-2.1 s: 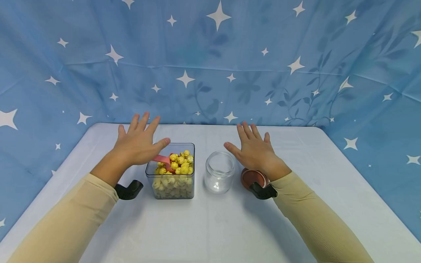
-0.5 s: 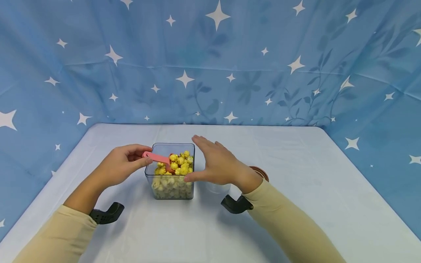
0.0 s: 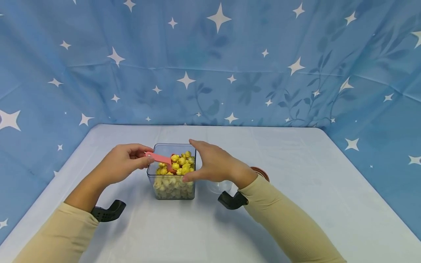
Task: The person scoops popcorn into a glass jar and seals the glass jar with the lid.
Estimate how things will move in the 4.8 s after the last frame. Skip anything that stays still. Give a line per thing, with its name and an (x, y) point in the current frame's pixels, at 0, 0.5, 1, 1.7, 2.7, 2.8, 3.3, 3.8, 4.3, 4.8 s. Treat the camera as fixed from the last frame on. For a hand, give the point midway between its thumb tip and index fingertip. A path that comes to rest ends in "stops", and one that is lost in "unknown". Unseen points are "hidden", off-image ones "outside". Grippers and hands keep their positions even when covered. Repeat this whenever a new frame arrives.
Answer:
pink plastic scoop: (166, 161) (166, 160) (165, 158) (164, 156) (164, 157) (163, 156) (161, 153) (159, 152) (163, 149) (172, 145)
left hand: (157, 157) (157, 156) (154, 154) (146, 151) (145, 152) (145, 152) (143, 151) (139, 150) (142, 146) (149, 141)

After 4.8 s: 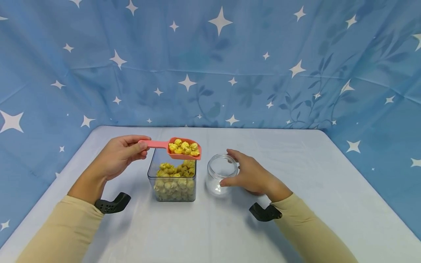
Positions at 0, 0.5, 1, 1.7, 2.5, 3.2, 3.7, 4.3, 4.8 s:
pink plastic scoop: (173, 147) (185, 146) (196, 149) (200, 150) (184, 146) (151, 151) (150, 152) (160, 157) (163, 160)
left hand: (151, 143) (165, 140) (177, 141) (183, 141) (161, 137) (132, 134) (141, 130) (156, 143) (153, 147)
right hand: (226, 166) (226, 167) (226, 167) (227, 167) (225, 164) (192, 158) unknown

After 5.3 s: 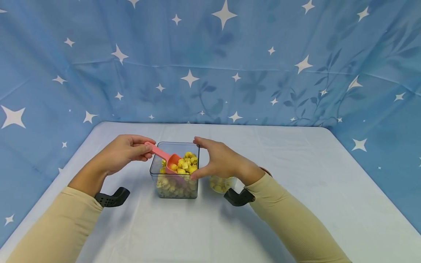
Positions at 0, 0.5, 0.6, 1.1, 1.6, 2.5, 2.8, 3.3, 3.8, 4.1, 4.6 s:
pink plastic scoop: (169, 159) (171, 158) (171, 158) (167, 154) (169, 156) (164, 152) (163, 152) (167, 157) (165, 155) (161, 153) (162, 147)
left hand: (155, 146) (154, 147) (154, 147) (148, 144) (152, 146) (146, 145) (145, 146) (149, 148) (147, 148) (142, 145) (142, 140)

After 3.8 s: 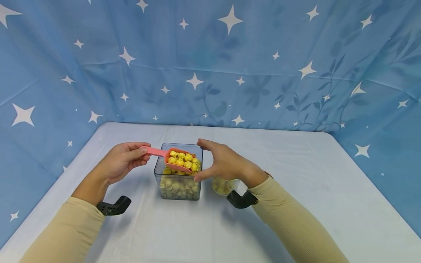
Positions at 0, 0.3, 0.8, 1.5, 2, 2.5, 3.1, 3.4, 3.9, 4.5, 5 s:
pink plastic scoop: (169, 156) (165, 153) (167, 148) (186, 144) (197, 145) (203, 147) (207, 149) (207, 148) (206, 146) (183, 143) (164, 144)
left hand: (152, 148) (147, 146) (148, 140) (166, 135) (177, 135) (184, 136) (191, 134) (192, 133) (188, 132) (162, 129) (142, 130)

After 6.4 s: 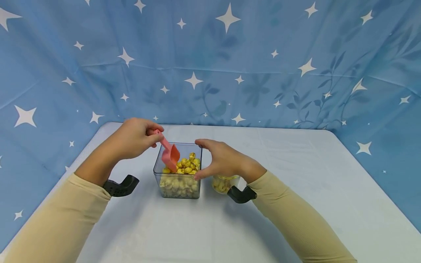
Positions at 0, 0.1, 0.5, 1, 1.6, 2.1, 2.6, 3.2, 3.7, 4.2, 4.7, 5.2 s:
pink plastic scoop: (168, 151) (169, 152) (170, 152) (168, 154) (170, 157) (175, 160) (174, 159) (178, 160) (175, 157) (172, 155) stops
left hand: (165, 135) (167, 135) (166, 136) (162, 140) (161, 145) (169, 149) (166, 147) (169, 149) (163, 145) (159, 144) stops

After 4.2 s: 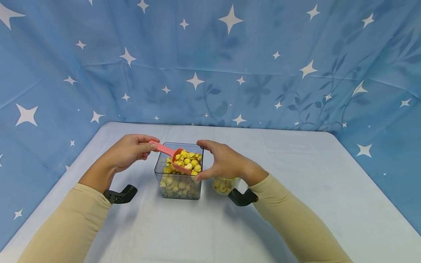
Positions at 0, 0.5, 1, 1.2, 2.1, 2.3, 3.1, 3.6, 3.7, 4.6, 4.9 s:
pink plastic scoop: (174, 155) (173, 157) (172, 155) (170, 153) (165, 149) (165, 147) (179, 140) (194, 142) (197, 143) (205, 146) (206, 146)
left hand: (160, 144) (160, 145) (158, 144) (157, 142) (149, 138) (148, 137) (160, 131) (175, 131) (177, 131) (188, 132) (190, 132)

